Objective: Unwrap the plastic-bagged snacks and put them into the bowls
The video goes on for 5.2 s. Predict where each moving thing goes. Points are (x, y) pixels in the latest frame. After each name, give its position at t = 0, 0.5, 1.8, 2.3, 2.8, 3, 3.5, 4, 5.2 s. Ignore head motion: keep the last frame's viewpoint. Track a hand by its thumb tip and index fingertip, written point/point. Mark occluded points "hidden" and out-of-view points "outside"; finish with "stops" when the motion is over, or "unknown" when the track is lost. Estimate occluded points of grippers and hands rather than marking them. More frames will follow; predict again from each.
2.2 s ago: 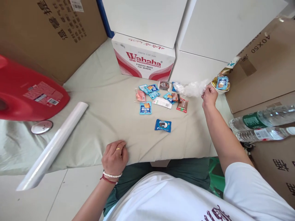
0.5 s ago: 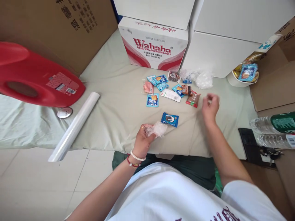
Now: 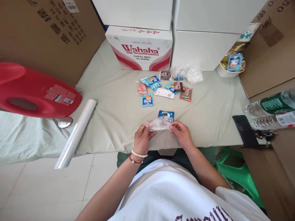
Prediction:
clear plastic wrap sheet: (159, 125) (156, 132) (158, 132) (148, 131) (155, 134) (153, 134) stops
dark blue cookie packet: (166, 115) (166, 115) (166, 115) (166, 115) (166, 115) (164, 115) (173, 113) (179, 107) (149, 129)
left hand: (151, 124)/(152, 123) (145, 119)/(146, 122) (147, 124)/(146, 128) (126, 127)/(121, 123) (140, 137)/(136, 122) (141, 137)/(136, 121) (140, 136)/(136, 121) (140, 136)/(136, 121) (143, 137)/(135, 120)
right hand: (170, 126)/(170, 126) (175, 137)/(174, 132) (165, 122)/(167, 124) (168, 120)/(170, 122) (180, 119)/(180, 119) (171, 122)/(169, 111) (180, 112)/(179, 112) (177, 110)/(179, 103) (149, 135)/(145, 125)

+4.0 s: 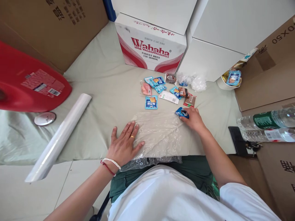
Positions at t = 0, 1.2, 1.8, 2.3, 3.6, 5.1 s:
clear plastic wrap sheet: (157, 136) (157, 136) (157, 136) (154, 139) (155, 131) (159, 132)
dark blue cookie packet: (182, 113) (152, 134) (152, 134) (155, 132) stops
left hand: (142, 141)/(139, 124) (145, 142)/(137, 123) (144, 142)/(137, 122) (123, 150)/(136, 139) (139, 127)/(131, 121) (154, 139)/(158, 129)
right hand: (181, 116)/(183, 109) (153, 141)/(149, 129) (152, 140)/(149, 130) (171, 162)/(167, 149) (152, 118)/(149, 118) (169, 132)/(170, 126)

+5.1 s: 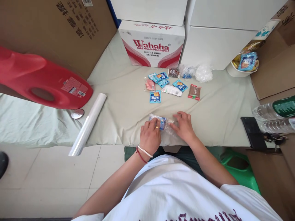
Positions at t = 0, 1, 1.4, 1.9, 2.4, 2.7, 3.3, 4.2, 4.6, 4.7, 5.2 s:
clear plastic wrap sheet: (162, 123) (151, 124) (162, 122) (220, 90) (217, 79) (216, 73) stops
dark blue cookie packet: (160, 123) (152, 121) (165, 123) (219, 91) (217, 80) (216, 73) stops
small brown chocolate snack packet: hidden hidden (161, 121) (221, 89) hidden hidden hidden hidden hidden hidden hidden
clear plastic wrap sheet: hidden hidden hidden hidden hidden (198, 68) (190, 102) (162, 126) (157, 131) (158, 131) (155, 128)
clear plastic wrap sheet: hidden hidden hidden hidden hidden hidden (198, 76) (198, 77) (193, 76) (191, 69) (199, 73)
left hand: (157, 129)/(161, 121) (143, 136)/(147, 133) (161, 122)/(158, 117) (145, 122)/(144, 119) (139, 127)/(140, 124) (138, 128)/(140, 124) (153, 122)/(152, 123) (153, 124)/(155, 125) (140, 127)/(143, 128) (141, 127)/(144, 129) (132, 116)/(142, 115)
right hand: (171, 123)/(173, 118) (154, 121)/(150, 118) (166, 121)/(165, 114) (219, 89)/(225, 89) unknown

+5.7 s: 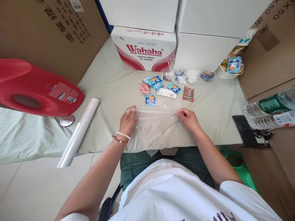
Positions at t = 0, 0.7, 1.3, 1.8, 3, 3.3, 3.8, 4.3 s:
clear plastic wrap sheet: (156, 126) (159, 127) (164, 129) stops
pink snack packet: (145, 88) (145, 88) (145, 88) (142, 88) (165, 129) stops
dark brown snack packet with white edges: (168, 76) (168, 76) (168, 76) (168, 76) (165, 75) (164, 75) (158, 113) (158, 129)
left hand: (135, 108)/(135, 106) (154, 133)/(147, 115) (151, 138)/(146, 120) stops
right hand: (176, 115)/(176, 115) (173, 138)/(167, 131) (167, 99)/(166, 102) (146, 93)/(146, 86) (167, 81)/(166, 77) (165, 75)/(165, 76) (164, 116)/(164, 117) (161, 135)/(155, 123)

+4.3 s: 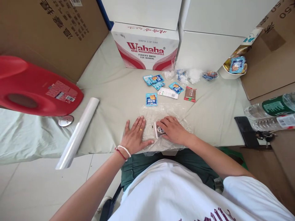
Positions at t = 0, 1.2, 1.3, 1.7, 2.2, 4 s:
clear plastic wrap sheet: (166, 130) (163, 126) (163, 127) (163, 121) (162, 120) (161, 127)
dark brown snack packet with white edges: (159, 130) (167, 124) (167, 124) (167, 124) (167, 124) (161, 127)
left hand: (153, 140)/(147, 119) (138, 146)/(148, 133) (142, 145)/(146, 132) (142, 123)/(141, 124) (161, 134)/(165, 129) (155, 123)/(154, 122)
right hand: (162, 135)/(157, 124) (181, 152)/(176, 133) (183, 145)/(178, 133) (183, 119)/(179, 112) (165, 108)/(163, 101) (163, 133)/(158, 134)

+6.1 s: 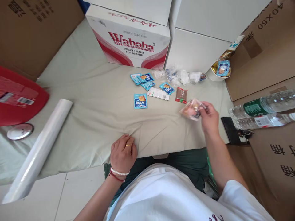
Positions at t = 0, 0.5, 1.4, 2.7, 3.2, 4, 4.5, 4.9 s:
clear plastic wrap sheet: (192, 110) (199, 87) stops
pink snack packet: (189, 111) (199, 87) stops
dark brown snack packet with white edges: (195, 111) (201, 87) (203, 89) stops
clear plastic wrap sheet: (194, 77) (194, 77) (187, 124) (160, 137) (159, 133) (154, 134) (159, 136) (159, 134)
left hand: (132, 143)/(136, 138) (131, 143)/(135, 138) (160, 132)/(159, 126) (123, 134)/(117, 125) (159, 149)/(167, 141) (132, 142)/(131, 140) (139, 138)/(141, 128) (140, 140)/(140, 133)
right hand: (199, 107)/(199, 103) (204, 84)/(206, 82) (189, 125)/(186, 129) (183, 136)/(181, 141) (185, 131)/(181, 135) (170, 121)/(167, 124) (180, 120)/(180, 124) (183, 93)/(188, 94)

